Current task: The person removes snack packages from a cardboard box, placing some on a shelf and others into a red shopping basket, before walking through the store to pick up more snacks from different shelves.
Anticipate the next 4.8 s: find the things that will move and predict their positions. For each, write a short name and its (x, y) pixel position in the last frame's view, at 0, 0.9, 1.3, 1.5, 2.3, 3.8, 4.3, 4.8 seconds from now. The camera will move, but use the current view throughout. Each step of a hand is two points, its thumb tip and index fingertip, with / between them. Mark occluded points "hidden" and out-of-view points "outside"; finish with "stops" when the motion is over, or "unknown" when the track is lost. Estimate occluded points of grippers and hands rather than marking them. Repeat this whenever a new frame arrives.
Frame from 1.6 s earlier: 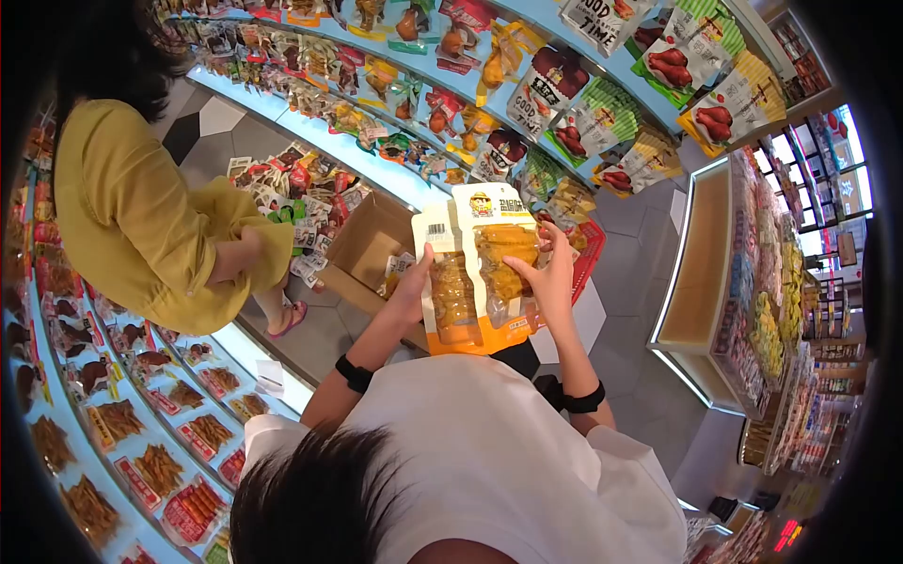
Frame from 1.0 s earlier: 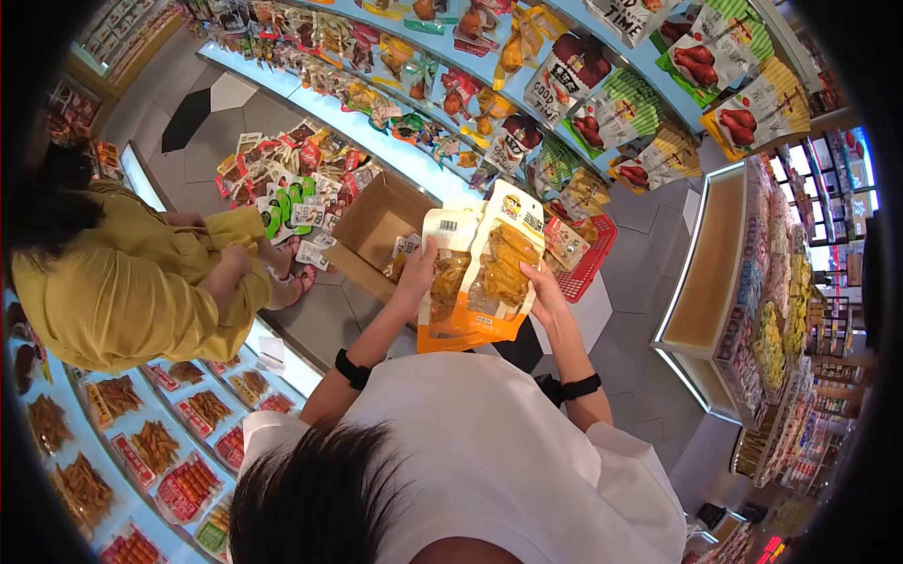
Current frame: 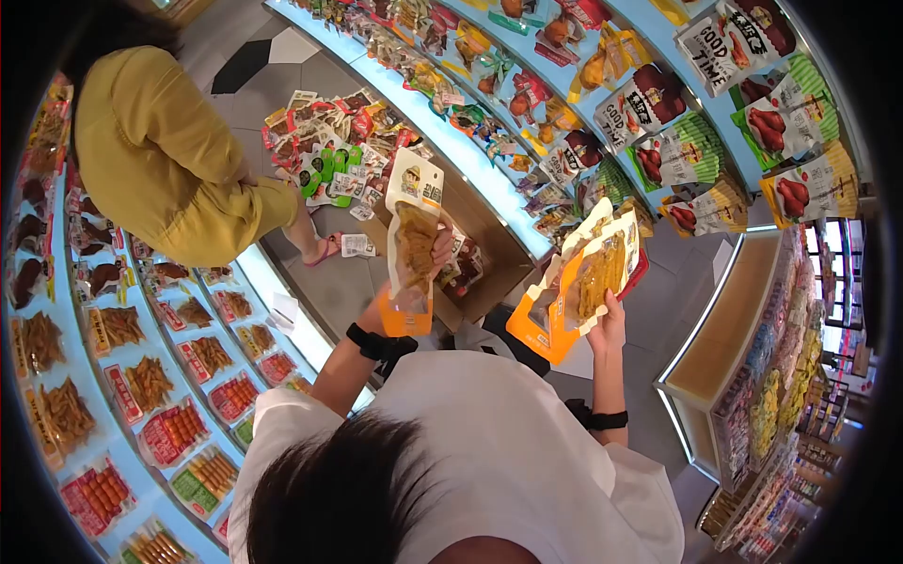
stack of orange and white snack packs: (581, 282) (507, 266) (508, 270) (523, 266) (501, 290) (466, 257) stops
open cardboard box: (473, 254) (473, 254) (473, 254) (473, 254) (473, 254) (446, 234) (458, 227) (461, 233)
left hand: (420, 216)/(446, 227) (463, 229)/(478, 237) (486, 248)/(484, 234) (448, 260)/(453, 227) (467, 318)/(447, 286) (424, 305)/(407, 285) (428, 291)/(395, 286) (428, 281)/(392, 281)
right hand: (604, 290)/(595, 270) (541, 270)/(532, 254) (535, 288)/(536, 254) (551, 281)/(549, 253) (530, 275)/(519, 262) (496, 266)/(502, 255) (513, 249)/(531, 224) (512, 249)/(535, 220)

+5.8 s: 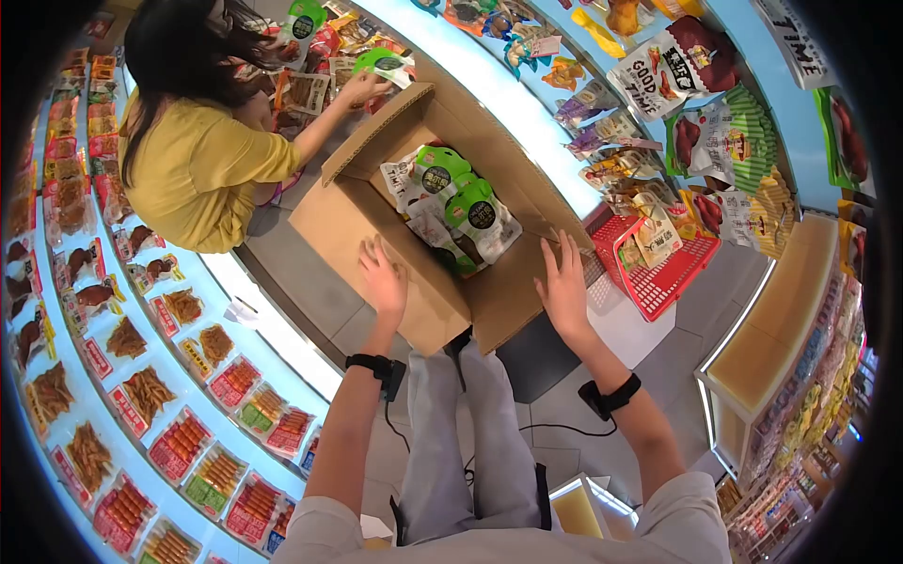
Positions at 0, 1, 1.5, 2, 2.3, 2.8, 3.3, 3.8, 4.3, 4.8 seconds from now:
open cardboard box: (444, 211) (417, 194) (429, 221) (437, 217) (440, 215) (432, 201) (433, 209) (439, 209) (428, 213) (416, 238)
left hand: (402, 264)/(376, 236) (335, 164)/(325, 144) (335, 162)/(330, 156) (337, 164)/(328, 150) (336, 167)/(332, 160) (335, 170)/(329, 163) (337, 172)/(329, 171) (334, 173)/(325, 167) (343, 219)/(312, 193) (381, 344)/(356, 326)
right hand: (544, 277)/(553, 232) (545, 225)/(559, 184) (542, 222)/(543, 206) (540, 222)/(542, 206) (543, 224)/(550, 193) (555, 251)/(568, 212) (551, 231)/(554, 217) (543, 237)/(542, 228) (522, 267)/(526, 262) (489, 315)/(498, 313)

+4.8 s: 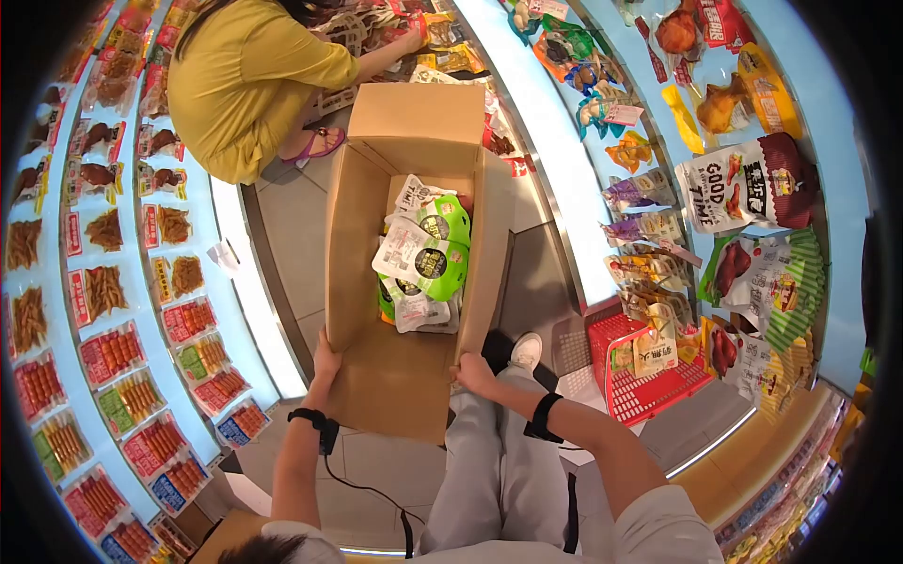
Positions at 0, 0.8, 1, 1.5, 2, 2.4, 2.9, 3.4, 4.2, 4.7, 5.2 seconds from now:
open cardboard box: (412, 261) (405, 288) (407, 269) (415, 269) (415, 276) (431, 263) (440, 257) (421, 267) (398, 278) (400, 272) (408, 260)
left hand: (337, 350)/(320, 322) (283, 263)/(292, 248) (281, 234)/(288, 217) (286, 305)/(275, 270) (317, 334)/(295, 315) (437, 368)/(412, 325) (513, 325)/(498, 287) (516, 313)/(504, 280) (331, 347)/(288, 327) (334, 357)/(302, 339) (341, 347)/(311, 334)
right hand: (454, 368)/(464, 370) (498, 202)/(498, 170) (495, 175)/(489, 137) (474, 148)/(471, 134) (472, 150)/(471, 137) (482, 143)/(479, 127) (515, 214)/(510, 192) (488, 232)/(497, 195) (458, 170)/(444, 144) (460, 167)/(456, 156) (473, 153)/(470, 143)

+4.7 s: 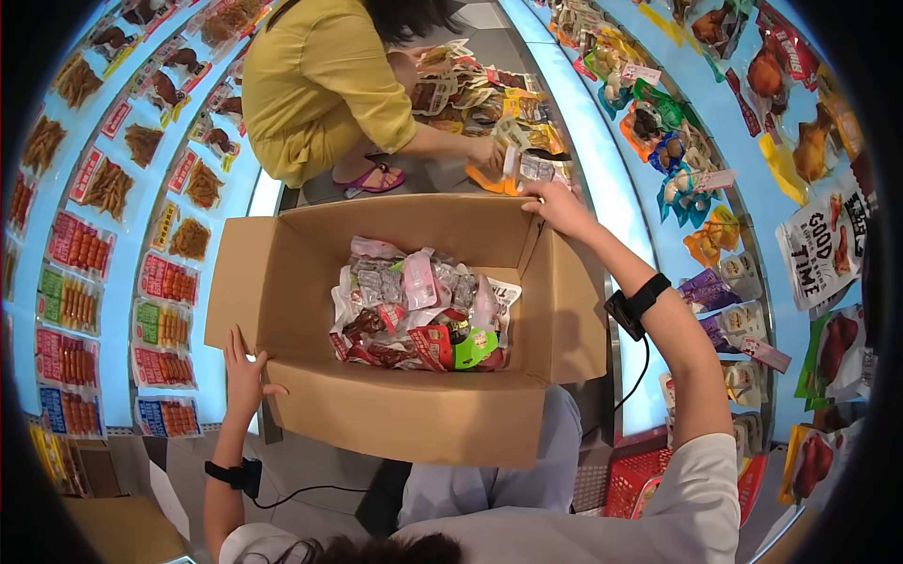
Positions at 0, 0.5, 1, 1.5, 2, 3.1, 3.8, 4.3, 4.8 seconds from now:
open cardboard box: (412, 317) (430, 306) (454, 292) (454, 293) (462, 287) (447, 293) (446, 301) (442, 304) (451, 306)
left hand: (289, 394)/(262, 354) (303, 386)/(274, 352) (340, 372)/(307, 339) (332, 377)/(308, 334) (337, 366)/(324, 326) (330, 376)/(288, 309) (316, 381)/(278, 325) (322, 380)/(294, 321) (329, 382)/(311, 338)
right hand: (526, 208)/(524, 196) (545, 198)/(543, 187) (582, 185)/(581, 173) (581, 187)/(578, 171) (582, 185)/(578, 171) (580, 187)/(576, 164) stops

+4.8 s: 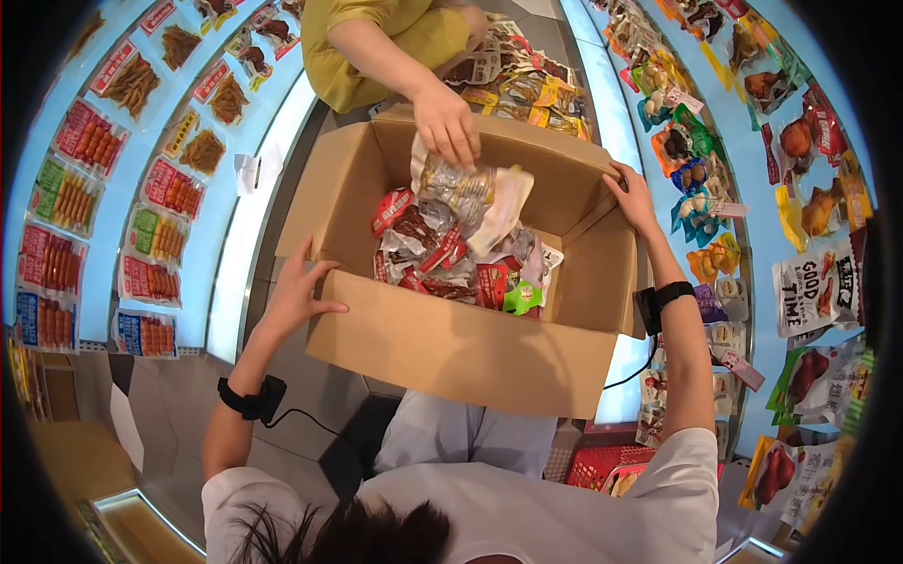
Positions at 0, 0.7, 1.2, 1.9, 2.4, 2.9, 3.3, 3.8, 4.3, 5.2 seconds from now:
open cardboard box: (468, 261) (476, 248) (479, 247) (477, 244) stops
left hand: (343, 312)/(334, 263) (348, 309)/(335, 266) (349, 306)/(336, 262) (339, 312)/(323, 257) (171, 275)/(222, 265) unknown
right hand: (607, 178)/(615, 163) (608, 178)/(617, 164) (613, 174)/(618, 161) (637, 242)/(649, 217) (600, 423)/(617, 397) (609, 495)/(616, 481) (590, 522)/(591, 508) outside outside (568, 516)/(572, 517)

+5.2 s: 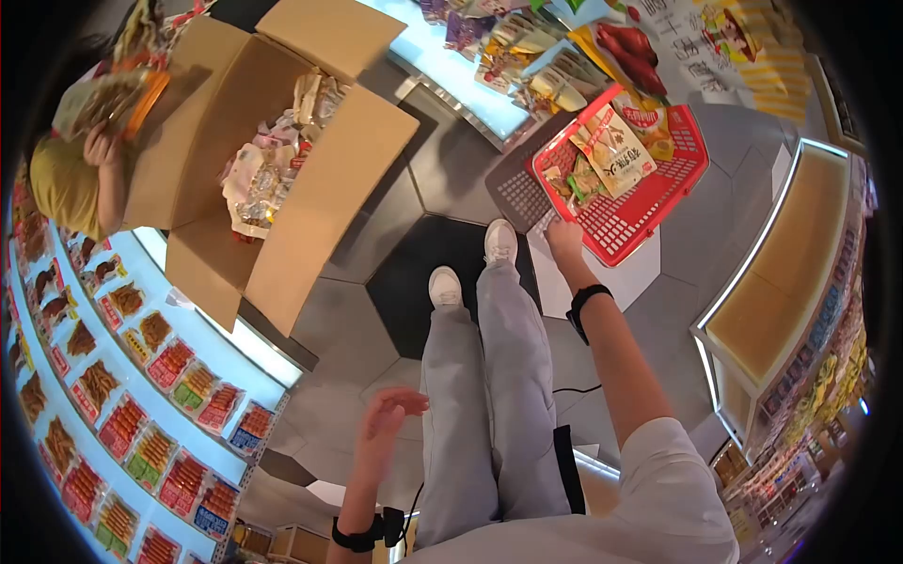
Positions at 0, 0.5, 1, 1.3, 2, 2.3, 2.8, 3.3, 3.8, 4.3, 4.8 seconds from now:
red shopping basket: (618, 169) (619, 162) (573, 222) (563, 222) (553, 223) (556, 222) (559, 219) (601, 292) (633, 402) (709, 418) (661, 493)
left hand: (402, 407)/(411, 392) (514, 340)/(519, 334) (507, 298)/(511, 299) (499, 297)/(501, 299) (491, 288)/(493, 291) (491, 288)/(493, 292) (518, 300)/(520, 304) (683, 383)/(671, 372) unknown
right hand: (550, 228)/(556, 225) (580, 243)/(584, 242) (534, 322)/(530, 313) (547, 272)/(549, 275) (500, 234)/(504, 230) (583, 189)/(587, 192) (669, 192)/(670, 194) (678, 354)/(655, 348) (727, 494)/(703, 510) unknown

